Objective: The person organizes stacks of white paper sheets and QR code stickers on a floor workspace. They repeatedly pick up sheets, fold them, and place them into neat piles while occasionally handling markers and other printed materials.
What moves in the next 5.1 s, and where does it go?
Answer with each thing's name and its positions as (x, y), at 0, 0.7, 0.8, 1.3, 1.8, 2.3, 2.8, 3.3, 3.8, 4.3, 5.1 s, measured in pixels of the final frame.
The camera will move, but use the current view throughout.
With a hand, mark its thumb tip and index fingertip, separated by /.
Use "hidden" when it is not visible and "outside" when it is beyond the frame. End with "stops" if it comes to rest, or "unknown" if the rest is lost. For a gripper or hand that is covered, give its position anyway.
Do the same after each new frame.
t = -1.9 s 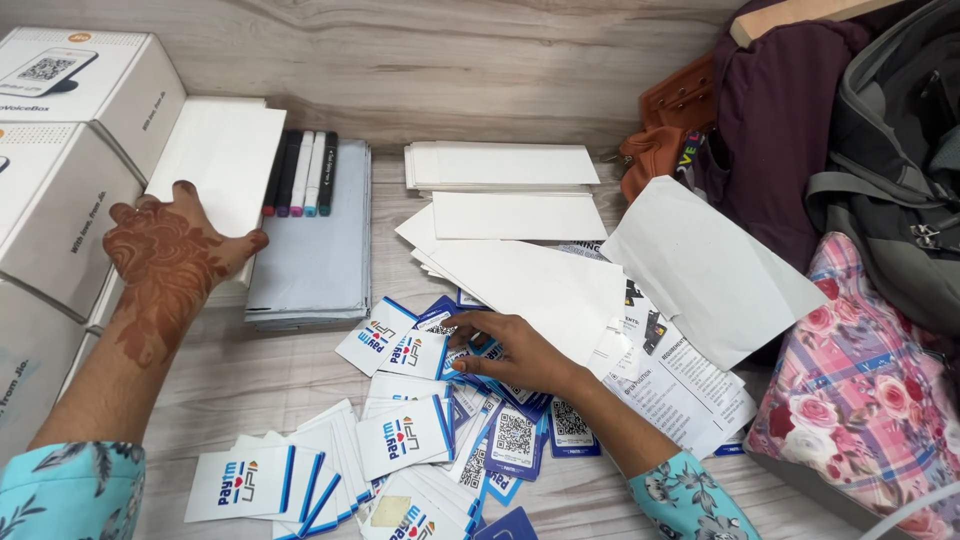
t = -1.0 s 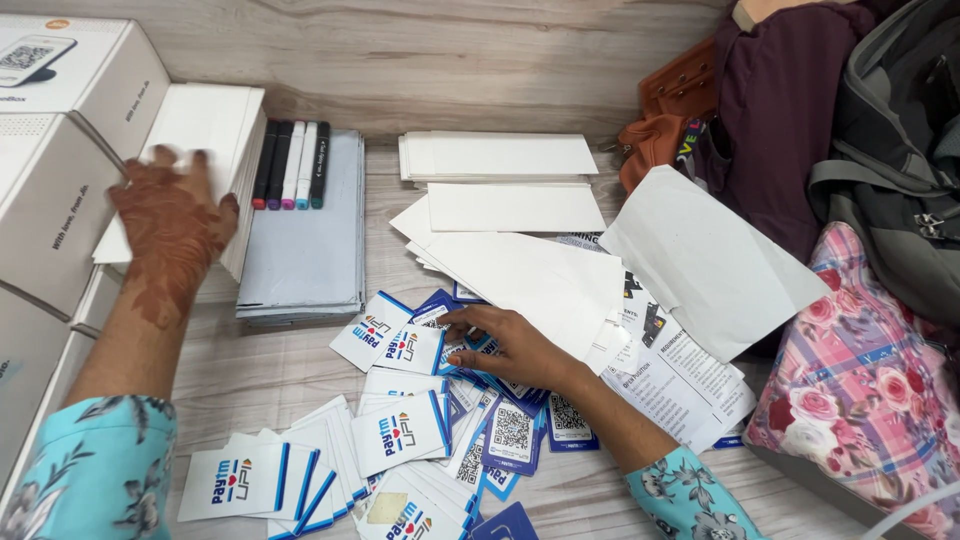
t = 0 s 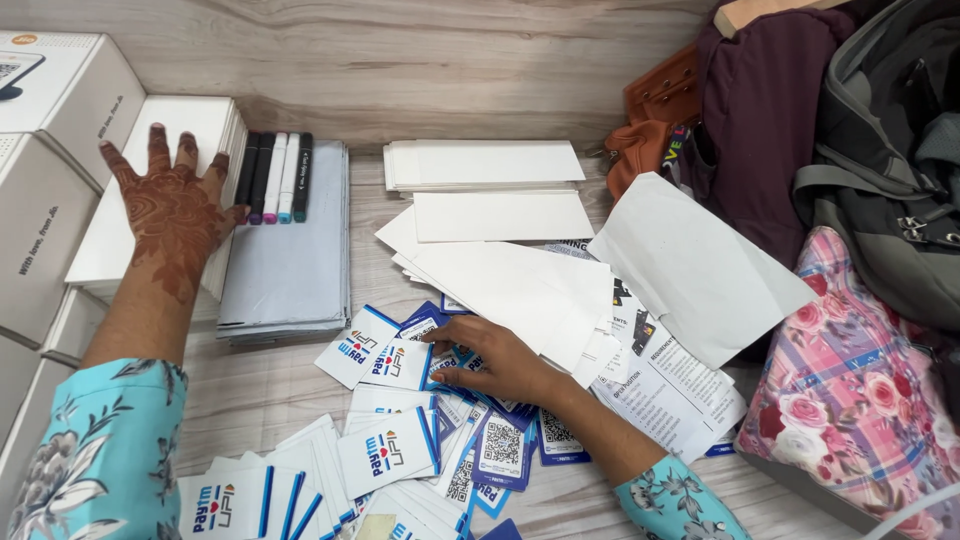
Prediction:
bundle of white paper sheets: (504, 291) (504, 291) (504, 291) (504, 291) (504, 291) (482, 281) (404, 231) (370, 221) (356, 202) (355, 192) (369, 181)
bundle of white paper sheets: hidden hidden hidden hidden hidden hidden (517, 284) (504, 286) (500, 246) (493, 285) (531, 182)
left hand: (253, 210)/(221, 156) (191, 315)/(217, 241) (175, 311)/(211, 250) (181, 300)/(208, 259) (368, 290)/(362, 212) (464, 304)/(432, 295) (417, 219)/(396, 190) (370, 201)/(364, 184) (362, 200)/(362, 172) (391, 208)/(359, 168) (421, 226)/(382, 163)
right hand: (436, 382)/(427, 344) (431, 388)/(423, 349) (431, 388)/(423, 349) (428, 389)/(420, 351) (488, 343)/(503, 277) (506, 314)/(509, 279) (490, 327)/(487, 260) (524, 332)/(536, 271) (544, 303)/(556, 256) (528, 343)/(527, 268) (551, 288)/(553, 213)

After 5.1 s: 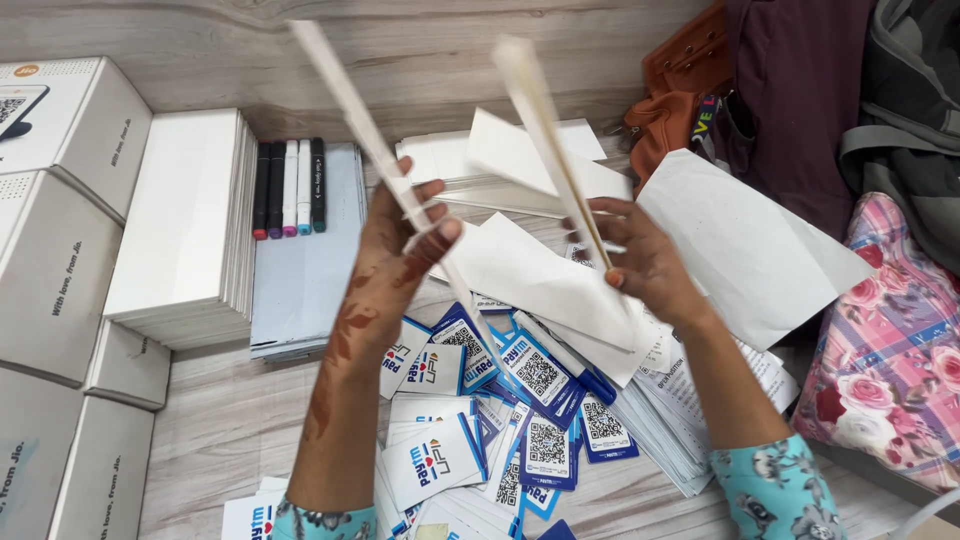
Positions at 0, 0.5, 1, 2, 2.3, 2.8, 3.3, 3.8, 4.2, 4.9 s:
bundle of white paper sheets: (399, 187) (513, 193) (500, 239) (217, 210) (166, 217) stops
left hand: (458, 231)/(406, 165) (541, 335)/(489, 196) (528, 369)/(481, 202) (298, 229)/(187, 198) (238, 221)/(176, 227) (262, 228)/(232, 196) (263, 213)/(231, 180) (284, 241)/(257, 181) (193, 317)/(233, 247) (394, 309)/(395, 238)
right hand: (593, 283)/(586, 203) (506, 380)/(511, 258) (493, 404)/(491, 274) (470, 386)/(455, 316) (469, 386)/(454, 322) (468, 387)/(453, 327) (466, 388)/(452, 331) (469, 388)/(455, 337) (468, 390)/(451, 337) (504, 340)/(498, 288)

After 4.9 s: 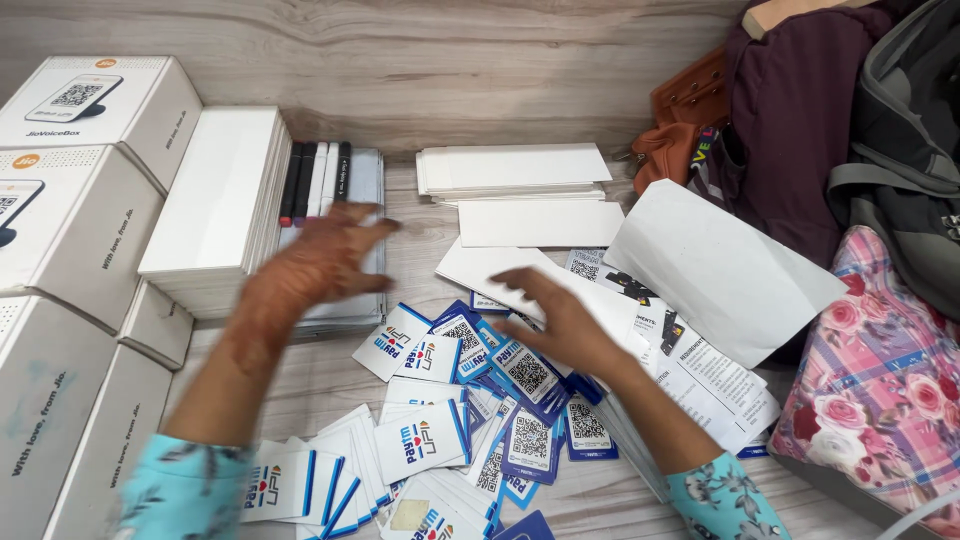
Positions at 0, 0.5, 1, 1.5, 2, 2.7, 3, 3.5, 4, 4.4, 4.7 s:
bundle of white paper sheets: (537, 288) (526, 279) (517, 279) (502, 233) (453, 224) (495, 212) (511, 218) (506, 239) (494, 244) (529, 226) (601, 189)
left hand: (397, 293)/(403, 230) (488, 306)/(462, 242) (482, 261)/(437, 247) (534, 244)/(460, 174) (498, 243)/(413, 153) (522, 292)/(470, 146) (537, 323)/(495, 150) (521, 334)/(493, 170) (531, 330)/(513, 173) (539, 355)/(498, 163) (572, 357)/(522, 216)
right hand: (496, 331)/(495, 283) (528, 326)/(544, 272) (542, 314)/(561, 279) (557, 290)/(527, 266) (538, 330)/(554, 273) (521, 342)/(514, 255) (508, 366)/(515, 254) (499, 379)/(498, 276) (496, 393)/(484, 324) (506, 378)/(496, 297) (529, 355)/(529, 266)

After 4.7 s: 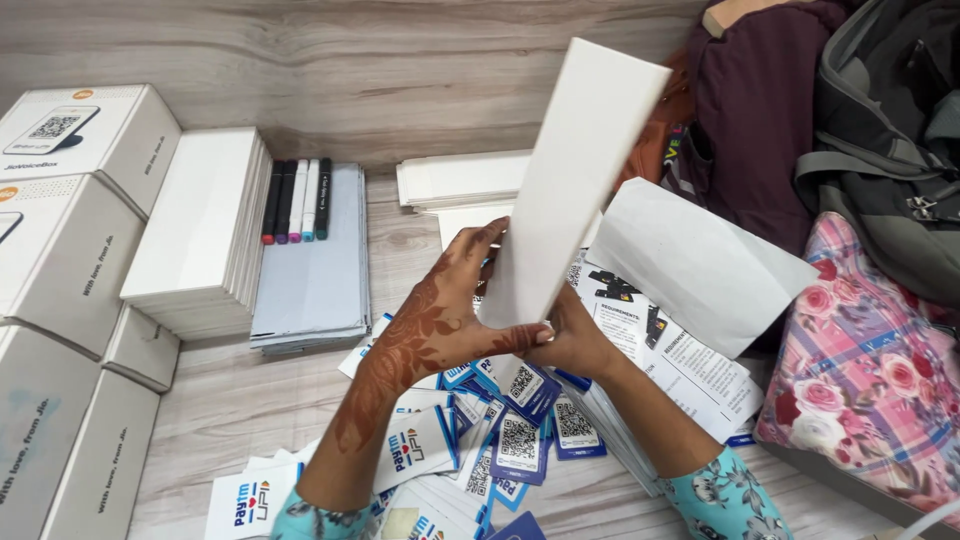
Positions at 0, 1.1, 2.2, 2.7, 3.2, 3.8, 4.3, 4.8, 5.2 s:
bundle of white paper sheets: (570, 187) (207, 196) (202, 199) (192, 203) stops
bundle of white paper sheets: (487, 224) (487, 224) (487, 224) (487, 224) (487, 224) (527, 207) (579, 243) (580, 233) (574, 229)
bundle of white paper sheets: (480, 177) (480, 177) (480, 177) (480, 177) (480, 177) (480, 177) (480, 177) (490, 170) (500, 190)
left hand: (553, 351)/(502, 219) (287, 223)/(178, 200) (220, 304)/(253, 217) (218, 295)/(242, 210) (351, 286)/(350, 214) (441, 231)/(465, 212) (558, 275)/(535, 271) (480, 199)/(446, 166) (487, 214)/(450, 190)
right hand: (518, 354)/(514, 268) (467, 362)/(452, 323) (466, 369)/(450, 332) (478, 349)/(468, 310) (527, 344)/(525, 286) (526, 333)/(528, 281) (566, 258)/(540, 255) (558, 250)/(518, 256) (555, 249)/(520, 252)

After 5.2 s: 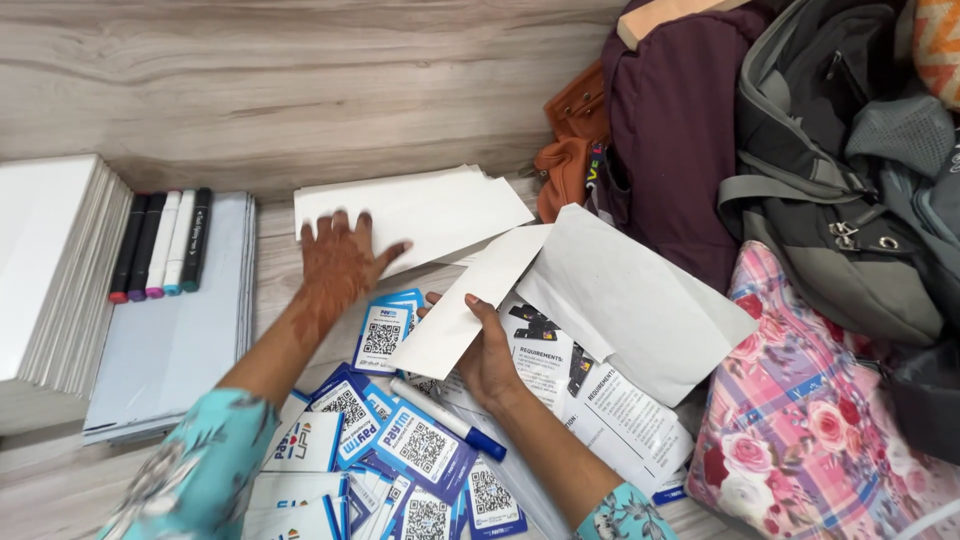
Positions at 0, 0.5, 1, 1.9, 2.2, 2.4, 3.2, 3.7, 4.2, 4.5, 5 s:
bundle of white paper sheets: (471, 300) (473, 298) (472, 300) (457, 316) (408, 304) (381, 317) (394, 324) (435, 276) (392, 255) (118, 243) outside
bundle of white paper sheets: (417, 222) (418, 230) (421, 236) (349, 276) stops
left hand: (404, 249)/(363, 221) (434, 278)/(382, 223) (433, 296)/(402, 227) (448, 505)/(414, 278) (422, 479)/(391, 288) (412, 465)/(375, 297) (400, 461)/(377, 315) (435, 440)/(395, 300) (396, 374)/(331, 249) (204, 300)/(104, 252) (78, 275)/(15, 275)
right hand: (472, 299)/(439, 296) (473, 294)/(440, 293) (473, 295)/(444, 291) (414, 434)/(419, 353) (391, 457)/(394, 346) (379, 470)/(388, 337) (378, 458)/(384, 366) (398, 438)/(401, 368) (400, 401)/(420, 305) (371, 417)/(383, 322) (376, 410)/(386, 322)

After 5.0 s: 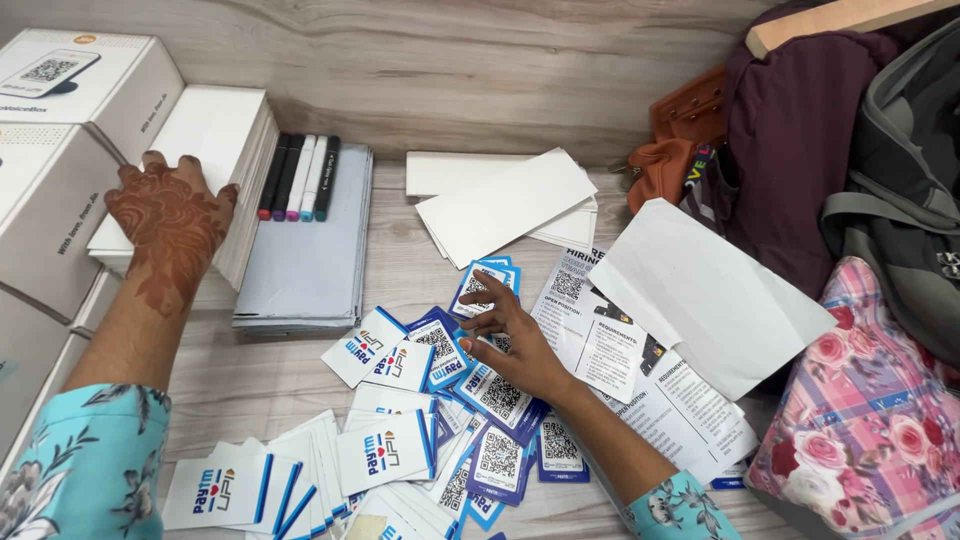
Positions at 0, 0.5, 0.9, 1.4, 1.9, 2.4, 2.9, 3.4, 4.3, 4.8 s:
bundle of white paper sheets: (506, 207) (506, 207) (515, 204) (522, 196) (516, 123) (517, 185) (519, 272) (536, 228) (187, 171) (182, 170)
left hand: (233, 191)/(187, 183) (248, 181)/(203, 121) (476, 238)/(445, 191) (493, 255)/(461, 189) (503, 248)/(488, 217) (494, 362)/(483, 249) (495, 377)/(486, 236) (509, 362)/(459, 231) (248, 183)/(181, 171) (281, 172)/(230, 129)
right hand: (461, 343)/(479, 272) (466, 336)/(470, 285) (511, 294)/(505, 275) (508, 294)/(502, 280) (497, 318)/(516, 252) (462, 386)/(484, 277) (459, 411)/(454, 328) (468, 394)/(481, 301) (454, 356)/(453, 316) (518, 383)/(512, 312)

